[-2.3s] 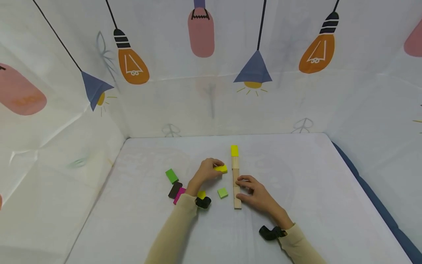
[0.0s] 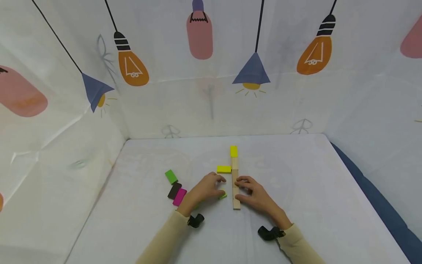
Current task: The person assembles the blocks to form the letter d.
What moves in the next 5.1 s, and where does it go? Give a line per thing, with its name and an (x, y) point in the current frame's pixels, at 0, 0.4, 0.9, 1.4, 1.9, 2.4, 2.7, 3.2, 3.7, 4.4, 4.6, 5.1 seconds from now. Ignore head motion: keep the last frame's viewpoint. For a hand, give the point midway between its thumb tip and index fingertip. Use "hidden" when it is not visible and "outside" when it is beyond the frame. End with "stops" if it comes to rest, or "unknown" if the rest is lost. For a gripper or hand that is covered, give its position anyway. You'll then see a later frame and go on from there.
green rectangular block: (171, 177) (171, 177) (171, 177) (171, 177) (171, 177) (173, 174) (178, 173) (178, 173) (178, 174) (187, 170) (188, 168) (196, 165)
light green square block: (224, 196) (221, 195) (223, 205) stops
left hand: (227, 189) (224, 198) (221, 205) (190, 187) (169, 179) (172, 174) (178, 171) (178, 175) (178, 175) (187, 171) (189, 169) (198, 166)

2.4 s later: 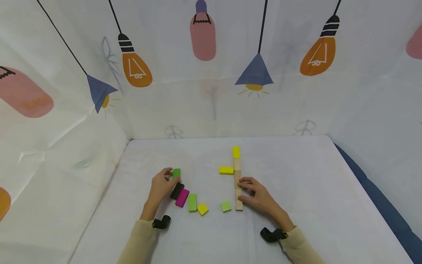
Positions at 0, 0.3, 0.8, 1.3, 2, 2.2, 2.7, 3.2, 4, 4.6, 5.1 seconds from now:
green rectangular block: (176, 175) (180, 173) (181, 174) (181, 175) (189, 170) (191, 168) (198, 165) (204, 166) (209, 168) (211, 170) (212, 170)
left hand: (175, 174) (181, 171) (181, 175) (181, 176) (190, 172) (192, 170) (200, 167) (206, 168) (211, 169) (214, 172) (214, 173)

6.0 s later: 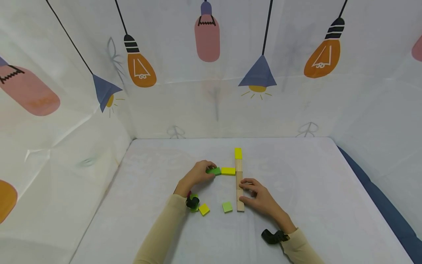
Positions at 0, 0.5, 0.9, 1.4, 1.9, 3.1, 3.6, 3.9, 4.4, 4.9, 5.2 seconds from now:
dark brown block: hidden hidden hidden hidden hidden (174, 187) (173, 187) (173, 186) (182, 181) (193, 175) (196, 173)
left hand: (216, 173) (216, 171) (210, 170) (199, 172) (187, 175) (175, 186) (174, 189) (174, 188) (182, 183) (195, 177) (197, 174)

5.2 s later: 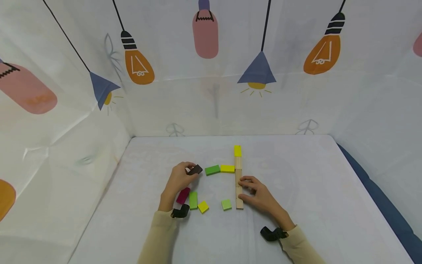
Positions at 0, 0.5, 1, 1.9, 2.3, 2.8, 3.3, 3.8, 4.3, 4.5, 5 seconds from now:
magenta block: (183, 196) (183, 196) (183, 196) (183, 196) (183, 196) (183, 196) (184, 193) (186, 196) (195, 204) stops
light green rectangular block: (193, 200) (193, 200) (193, 200) (193, 200) (193, 200) (193, 200) (193, 200) (195, 201) (204, 208) stops
yellow square block: (203, 207) (203, 207) (203, 207) (203, 207) (203, 207) (203, 207) (203, 207) (203, 207) (210, 214) stops
left hand: (196, 172) (198, 174) (199, 177) (201, 178) (201, 176) (195, 180) (192, 193) (194, 198) (204, 206) (203, 207) (193, 207)

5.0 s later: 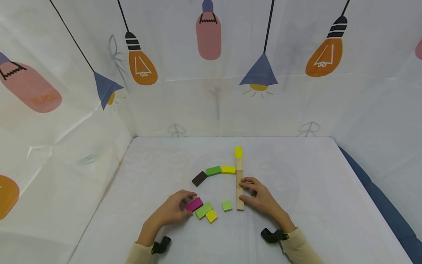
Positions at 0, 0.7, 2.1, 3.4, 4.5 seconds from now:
magenta block: (194, 205) (193, 203) (190, 195) (193, 193) (193, 194)
left hand: (194, 207) (195, 206) (186, 198) (192, 196) (193, 197)

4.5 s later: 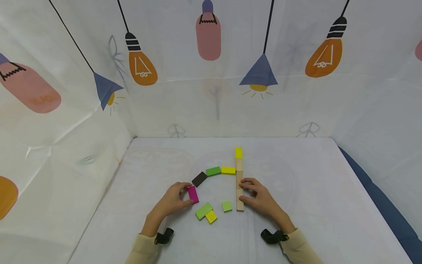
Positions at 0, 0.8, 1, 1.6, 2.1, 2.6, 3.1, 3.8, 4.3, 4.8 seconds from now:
left hand: (192, 197) (192, 198) (192, 198) (192, 197) (192, 197) (190, 196) (197, 203) (214, 208) (216, 208) (217, 206)

